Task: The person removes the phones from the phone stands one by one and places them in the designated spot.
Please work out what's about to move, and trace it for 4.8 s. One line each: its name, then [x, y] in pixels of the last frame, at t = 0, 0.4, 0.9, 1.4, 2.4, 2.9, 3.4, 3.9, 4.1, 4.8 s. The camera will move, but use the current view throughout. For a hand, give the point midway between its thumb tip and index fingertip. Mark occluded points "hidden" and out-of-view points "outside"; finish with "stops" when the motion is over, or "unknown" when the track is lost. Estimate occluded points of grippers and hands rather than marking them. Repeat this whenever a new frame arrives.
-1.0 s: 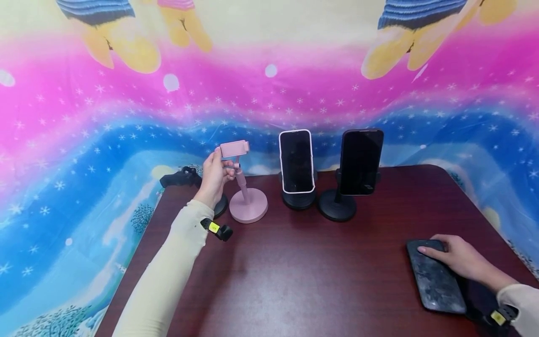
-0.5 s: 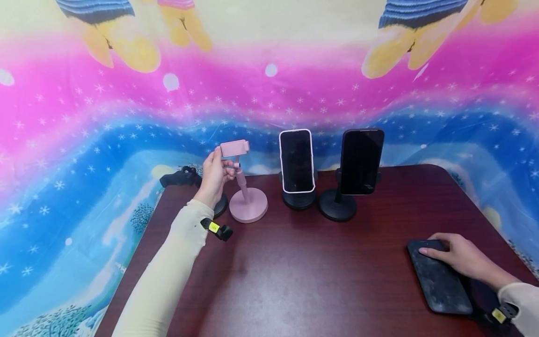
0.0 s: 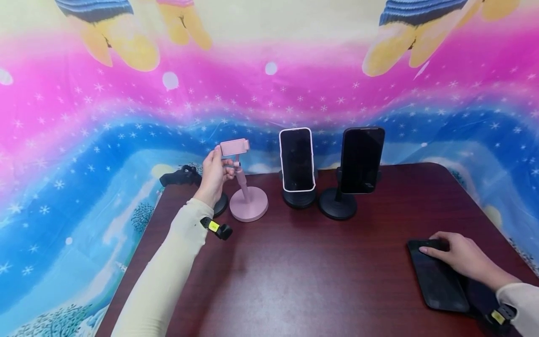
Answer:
black smartphone: [437, 275] [438, 276] [435, 280] [437, 282] [443, 286] stops
left hand: [225, 147] [225, 147] [225, 147] [225, 148] [224, 152] [224, 161] [234, 169] [247, 177] [251, 178] [262, 178]
right hand: [428, 245] [430, 246] [429, 247] [423, 252] [422, 246] [407, 239] [385, 235] [359, 229] [346, 226] [322, 207]

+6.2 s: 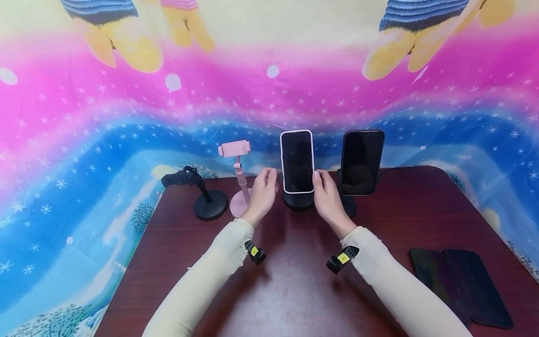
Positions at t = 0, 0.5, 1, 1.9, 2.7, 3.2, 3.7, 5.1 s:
smartphone in white case: [297, 162] [297, 162] [297, 162] [296, 164] [292, 168] [291, 172] [290, 180] [293, 208]
black round-base phone stand: [298, 198] [298, 198] [298, 197] [298, 199] [294, 205] [293, 211] [292, 220] [294, 247]
left hand: [279, 171] [284, 176] [286, 176] [286, 176] [281, 182] [280, 186] [280, 195] [280, 223]
right hand: [317, 172] [317, 170] [315, 170] [313, 171] [308, 177] [308, 181] [308, 188] [310, 218]

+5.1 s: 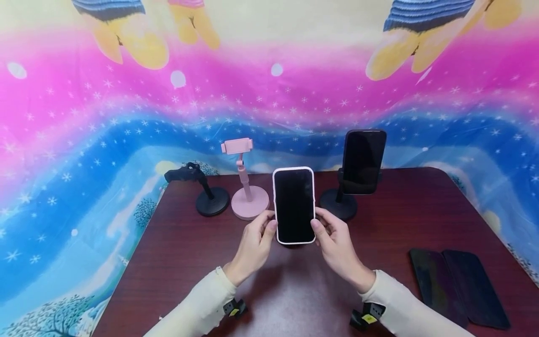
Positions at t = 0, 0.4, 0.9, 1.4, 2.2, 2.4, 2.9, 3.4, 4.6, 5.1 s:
black round-base phone stand: [295, 244] [300, 241] [307, 238] [314, 234] [312, 231] [312, 231] [293, 249] stops
left hand: [282, 220] [282, 228] [280, 230] [279, 231] [279, 229] [279, 228] [279, 224] stops
right hand: [311, 217] [312, 223] [309, 227] [314, 203] [292, 180] stops

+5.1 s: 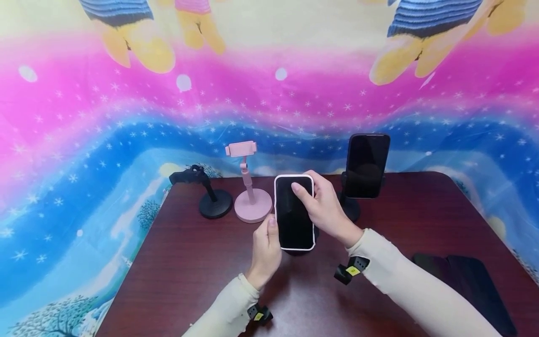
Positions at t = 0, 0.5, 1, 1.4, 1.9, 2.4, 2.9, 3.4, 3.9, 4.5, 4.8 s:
smartphone in white case: [295, 213] [295, 211] [295, 210] [295, 208] [294, 207] [294, 206] [293, 203] [294, 200] [296, 197] stops
black round-base phone stand: [296, 253] [297, 251] [296, 251] [296, 249] [296, 249] [296, 247] [296, 245] [296, 243] [298, 240] stops
right hand: [295, 185] [296, 182] [295, 180] [295, 178] [295, 175] [295, 173] [295, 171] [295, 168] [298, 164] stops

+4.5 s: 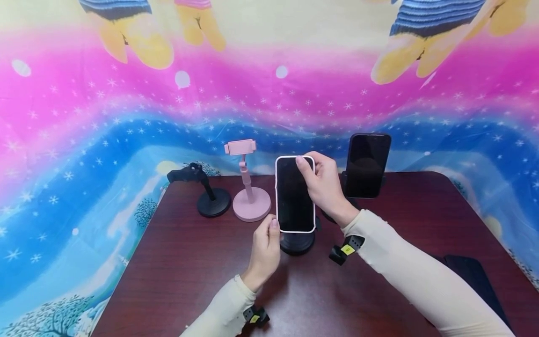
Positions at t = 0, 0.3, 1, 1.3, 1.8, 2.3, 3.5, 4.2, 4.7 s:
smartphone in white case: [296, 194] [295, 193] [296, 191] [296, 190] [296, 185] [297, 184] [309, 176] [319, 183] [328, 190]
left hand: [283, 225] [283, 224] [284, 225] [284, 224] [289, 226] [291, 224] stops
right hand: [298, 161] [299, 160] [299, 158] [299, 158] [302, 153] [302, 152] [320, 142] [329, 148] [338, 155]

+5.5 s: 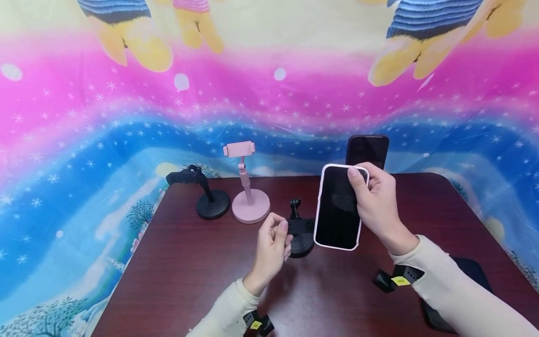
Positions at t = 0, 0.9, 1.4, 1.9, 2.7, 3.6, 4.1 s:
smartphone in white case: [340, 207] [349, 221] [356, 228] [363, 236] [372, 242] [393, 245] [402, 248]
black round-base phone stand: [298, 228] [294, 216] [290, 207] [291, 199] stops
left hand: [290, 225] [281, 210] [277, 199] [278, 189] [279, 184] [283, 186] [283, 186]
right hand: [351, 173] [356, 188] [363, 196] [369, 203] [377, 210] [397, 213] [404, 217]

